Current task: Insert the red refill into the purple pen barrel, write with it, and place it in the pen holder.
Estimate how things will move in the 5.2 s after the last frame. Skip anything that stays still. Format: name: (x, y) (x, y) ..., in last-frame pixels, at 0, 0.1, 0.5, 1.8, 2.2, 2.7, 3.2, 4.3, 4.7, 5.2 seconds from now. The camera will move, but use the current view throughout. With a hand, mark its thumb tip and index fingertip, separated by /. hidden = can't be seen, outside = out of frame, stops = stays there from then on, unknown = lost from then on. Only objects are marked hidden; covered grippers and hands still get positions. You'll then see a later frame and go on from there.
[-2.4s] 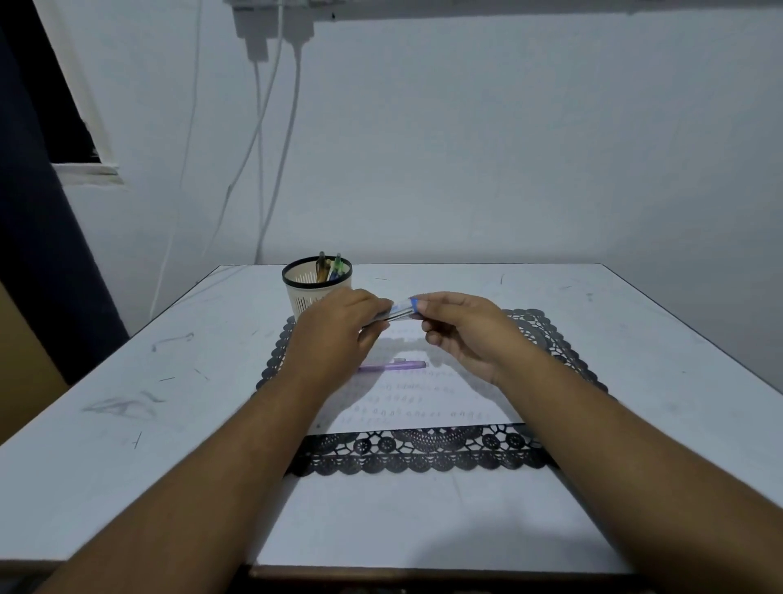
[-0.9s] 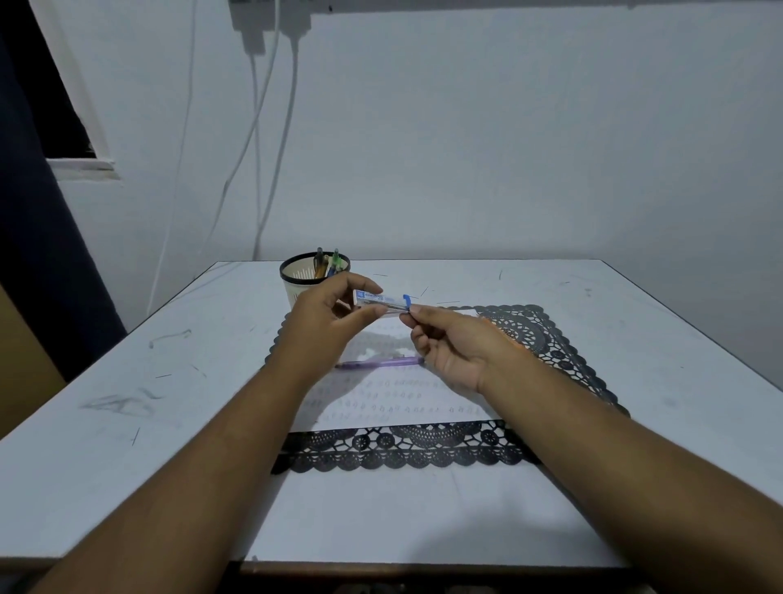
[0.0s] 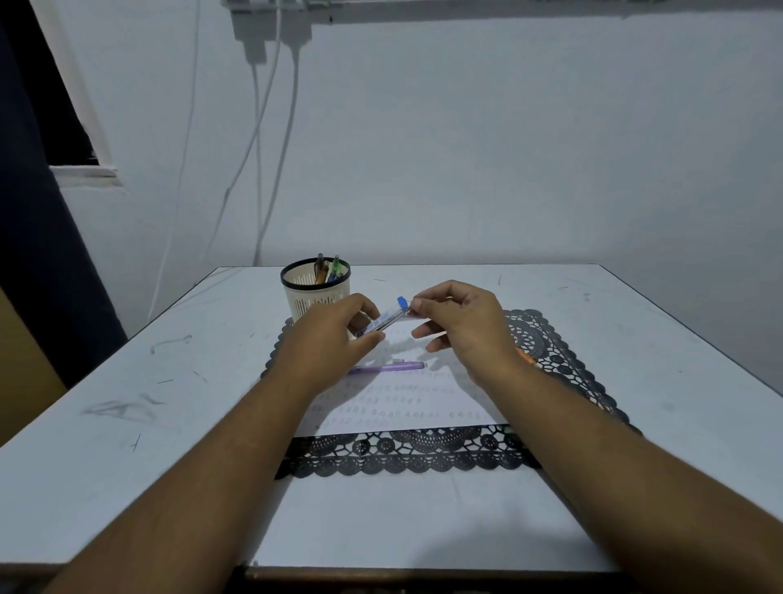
clear lead case with blue cap: (385, 317) (386, 318) (387, 318) (388, 321) (390, 322) (389, 322) (391, 323) (418, 313) (413, 320) (413, 320)
left hand: (381, 332)/(377, 316) (382, 333)/(378, 317) (385, 334)/(379, 319) (389, 336)/(385, 322) (389, 337)/(385, 323) (389, 338)/(385, 323) (389, 340)/(394, 317) (395, 309)/(408, 306) (406, 305)/(418, 301) (404, 361)/(406, 352)
right hand: (415, 303)/(416, 303) (417, 301)/(418, 301) (418, 296)/(420, 296) (425, 296)/(424, 292) (421, 300)/(421, 293) (420, 301)/(418, 291) (423, 293)/(424, 289) (468, 281)/(467, 274) (468, 281)/(470, 276) (454, 298)/(455, 291)

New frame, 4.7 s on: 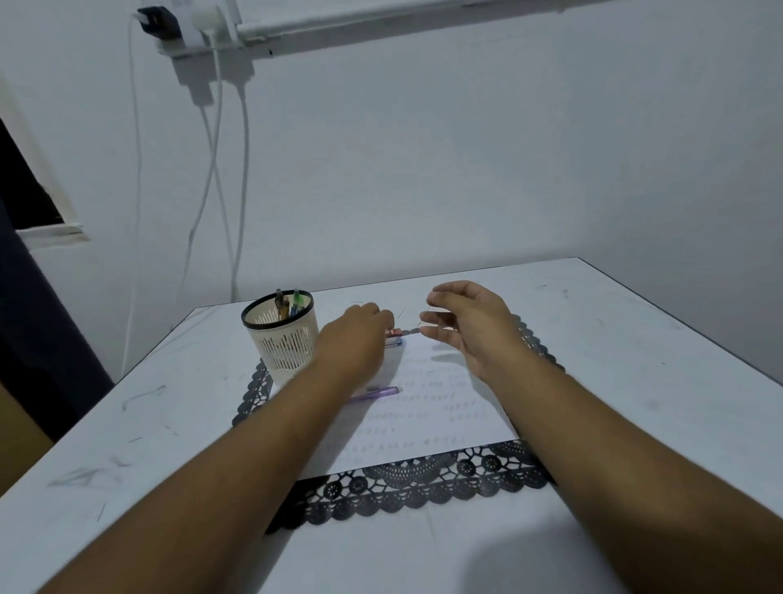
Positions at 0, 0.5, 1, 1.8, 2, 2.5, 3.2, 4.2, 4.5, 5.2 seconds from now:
purple mechanical pen: (371, 394) (371, 394) (370, 392) (366, 376) (360, 361) (356, 357) (356, 357) (354, 356) (348, 351) (355, 340)
left hand: (375, 329)/(387, 323) (374, 390)/(376, 380) (360, 390)/(366, 385) (365, 380)/(366, 388) (369, 364)/(369, 373) (372, 357)/(372, 365) (375, 358)/(372, 365) (373, 356)/(369, 365) (369, 350)/(367, 357) (356, 334)/(361, 358)
right hand: (429, 300)/(432, 294) (419, 318)/(419, 311) (410, 326)/(410, 322) (412, 321)/(411, 317) (406, 310)/(408, 308) (398, 300)/(401, 298) (394, 302)/(397, 301) (379, 326)/(373, 332) (375, 336)/(368, 336) (389, 315)/(382, 320)

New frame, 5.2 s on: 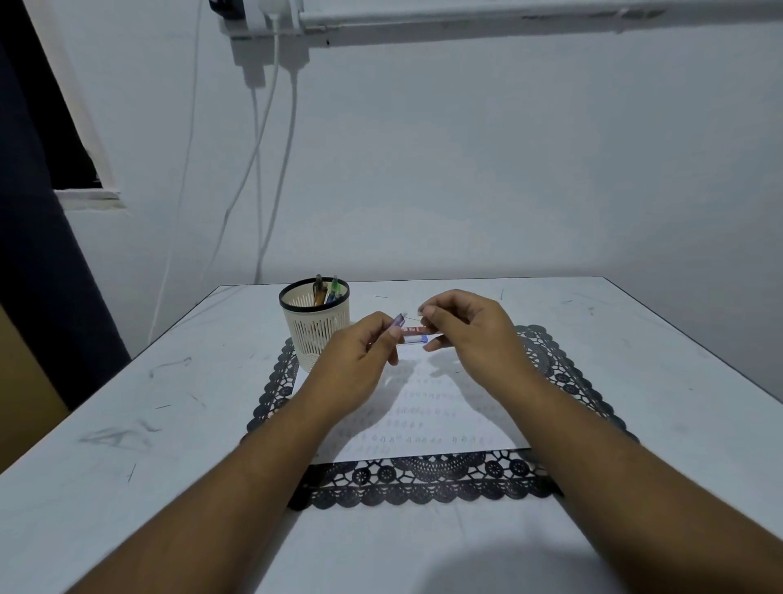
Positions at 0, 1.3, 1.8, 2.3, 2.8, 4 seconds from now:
purple mechanical pen: (391, 331) (433, 304) (452, 318) stops
left hand: (397, 325)/(400, 349) (407, 343)/(413, 348) (416, 363)/(418, 366) stops
right hand: (430, 310)/(423, 314) (446, 285)/(437, 281) (482, 272)/(470, 307) stops

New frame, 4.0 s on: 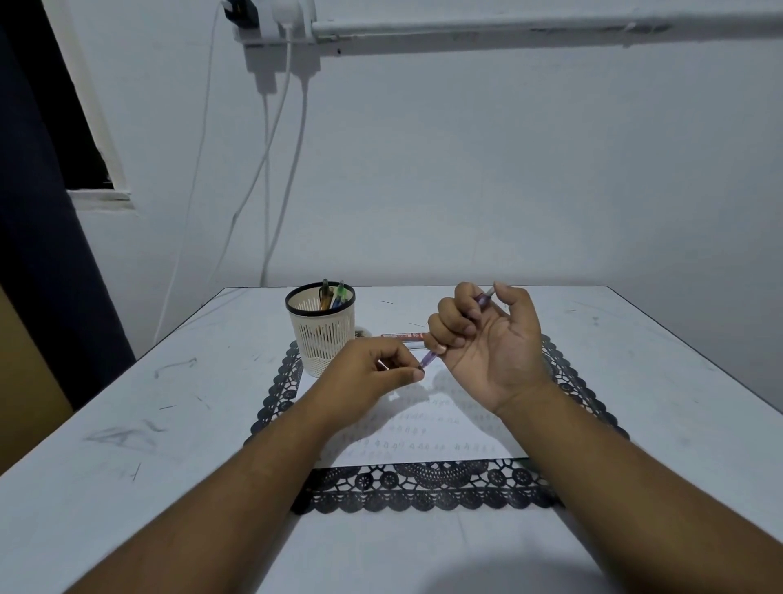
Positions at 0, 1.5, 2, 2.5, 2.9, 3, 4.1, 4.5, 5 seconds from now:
purple mechanical pen: (456, 328) (466, 324) (466, 310) (504, 320) (478, 319) (475, 315) (469, 317) stops
left hand: (421, 373)/(420, 375) (418, 364)/(421, 365) (399, 334)/(405, 350) (379, 383)/(375, 395) (412, 389)/(400, 383) (420, 384)/(407, 378) (429, 379)/(419, 351) stops
right hand: (487, 285)/(478, 318) (505, 279)/(491, 312) (467, 291)/(447, 314) (478, 326)/(467, 325) (453, 338)/(447, 336) (450, 331)/(444, 330) (441, 342)/(447, 342) stops

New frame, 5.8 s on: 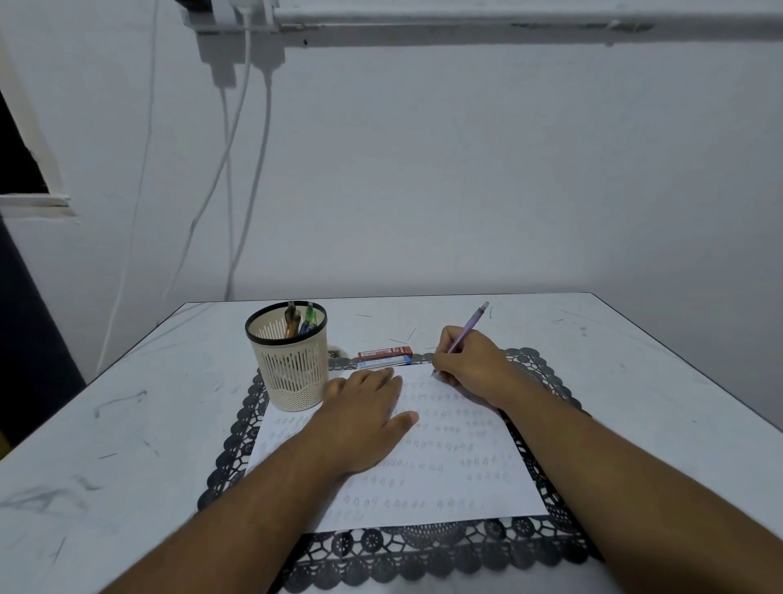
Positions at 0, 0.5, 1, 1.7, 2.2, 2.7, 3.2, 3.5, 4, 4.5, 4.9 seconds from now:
purple mechanical pen: (460, 337) (463, 336) (464, 335) (465, 335) (465, 337) (472, 336) (471, 335) (475, 333) stops
right hand: (436, 362)/(442, 365) (439, 360)/(445, 362) (443, 360)/(448, 362) (441, 360)/(449, 362) (442, 362)/(450, 365) (449, 362)/(458, 363) (448, 361)/(455, 363) (452, 361)/(460, 363) stops

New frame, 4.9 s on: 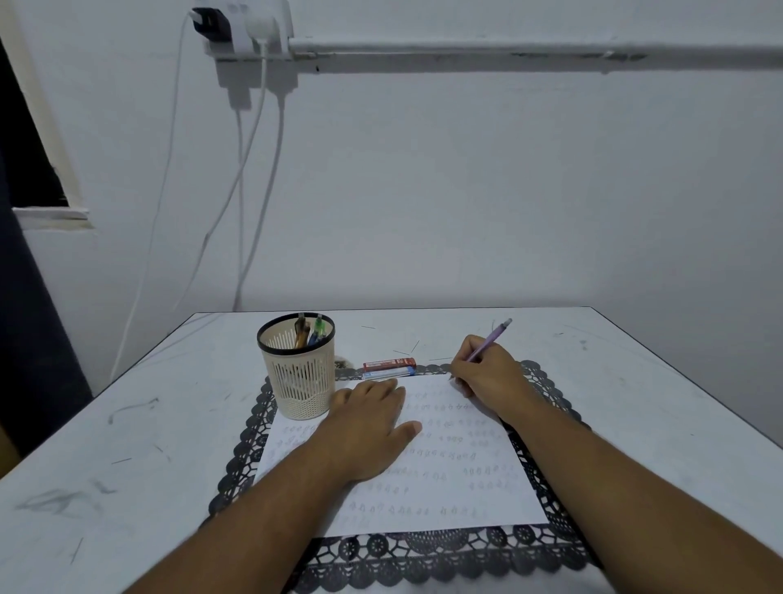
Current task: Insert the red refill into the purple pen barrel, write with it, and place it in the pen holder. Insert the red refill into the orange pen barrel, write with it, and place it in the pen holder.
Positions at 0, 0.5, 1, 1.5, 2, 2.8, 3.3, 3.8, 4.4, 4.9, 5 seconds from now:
purple mechanical pen: (481, 348) (441, 353) (440, 355) (441, 354) (445, 354) (451, 352) (457, 358) (446, 318) (320, 296) (323, 325) (323, 325)
left hand: (416, 419)/(403, 386) (409, 418)/(386, 397) (410, 418)/(389, 397) (411, 419)/(392, 387) (410, 419)/(389, 388) (411, 418)/(393, 389) (410, 427)/(396, 415) (283, 313)/(257, 268) (313, 369)/(278, 294) (313, 360)/(274, 287) (312, 333)/(282, 277)
right hand: (458, 374)/(462, 371) (419, 373)/(422, 374) (419, 372)/(422, 376) (419, 373)/(423, 378) (423, 373)/(428, 379) (430, 370)/(432, 372) (438, 368)/(430, 371) (441, 313)/(437, 314) (320, 290)/(311, 256) (335, 292)/(332, 295) (364, 312)/(357, 317)

